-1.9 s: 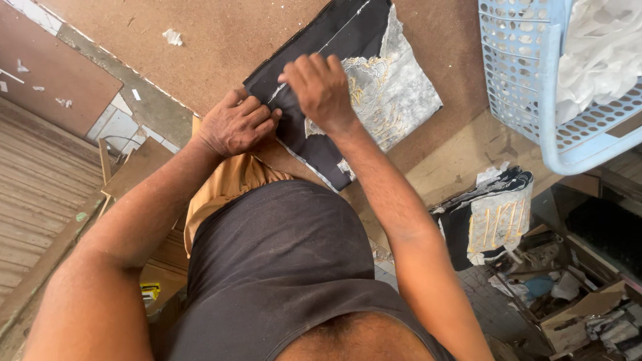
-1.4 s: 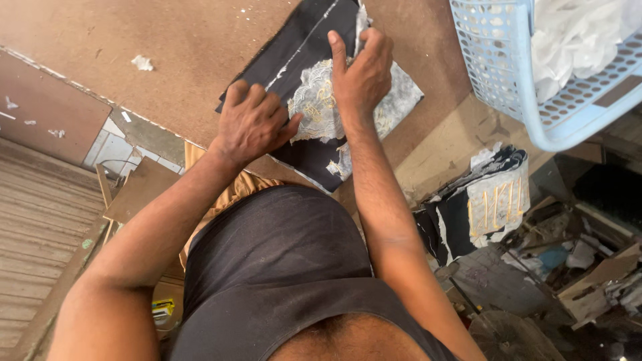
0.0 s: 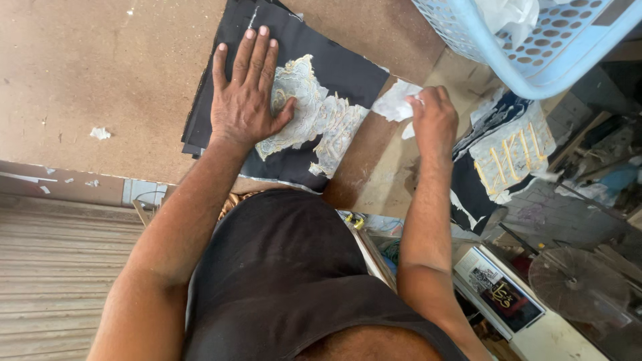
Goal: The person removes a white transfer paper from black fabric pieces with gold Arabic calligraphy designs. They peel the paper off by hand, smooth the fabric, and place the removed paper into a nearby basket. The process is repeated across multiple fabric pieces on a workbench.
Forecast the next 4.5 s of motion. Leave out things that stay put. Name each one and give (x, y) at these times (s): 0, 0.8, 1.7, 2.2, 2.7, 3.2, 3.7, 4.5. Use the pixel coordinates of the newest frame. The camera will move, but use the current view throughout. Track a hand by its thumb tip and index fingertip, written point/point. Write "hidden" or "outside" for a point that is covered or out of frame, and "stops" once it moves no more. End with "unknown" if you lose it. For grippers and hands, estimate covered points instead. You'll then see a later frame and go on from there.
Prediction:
black fabric with gold calligraphy: (286, 100) (291, 114) (291, 114) (291, 114) (291, 114) (291, 114) (288, 114) (319, 116)
thin loose thread: hidden (262, 75) (202, 78) (199, 135) (243, 135) (243, 135) (243, 135) hidden
left hand: (293, 95)/(271, 41) (288, 94)/(265, 44) (228, 84)/(216, 32) (113, 99)/(109, 90) (221, 157)/(219, 133) (221, 158)/(212, 127) (213, 149)/(210, 127) (281, 158)/(272, 159)

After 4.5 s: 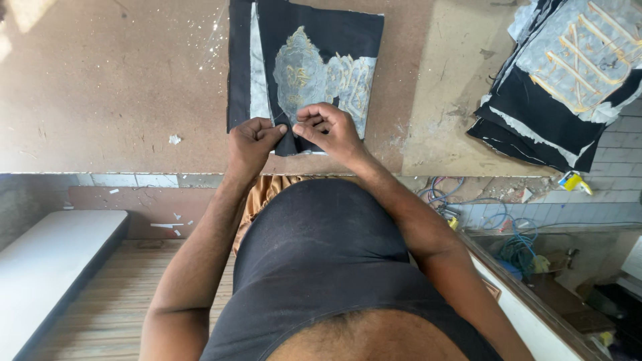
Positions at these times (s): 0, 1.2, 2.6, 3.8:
black fabric with gold calligraphy: (306, 77) (352, 97) (333, 72) (333, 72)
white transfer paper scrap: hidden (312, 151) (309, 138) (328, 121)
left hand: (283, 128)/(278, 133) (242, 131)/(242, 117) (252, 131)/(245, 111) (288, 150)/(271, 89)
right hand: (296, 129)/(298, 115) (449, 119)/(459, 113) (277, 121)/(294, 110) (321, 121)/(337, 115)

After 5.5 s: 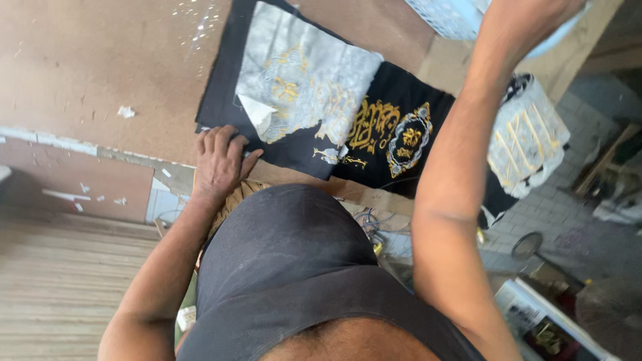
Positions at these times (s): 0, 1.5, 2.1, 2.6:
large white transfer paper piece: (271, 45) (237, 48) outside hidden
left hand: (260, 153)/(243, 136) (261, 138)/(243, 132) (265, 133)/(246, 119) (301, 103)/(274, 72)
right hand: outside (247, 86)/(265, 69) outside unknown

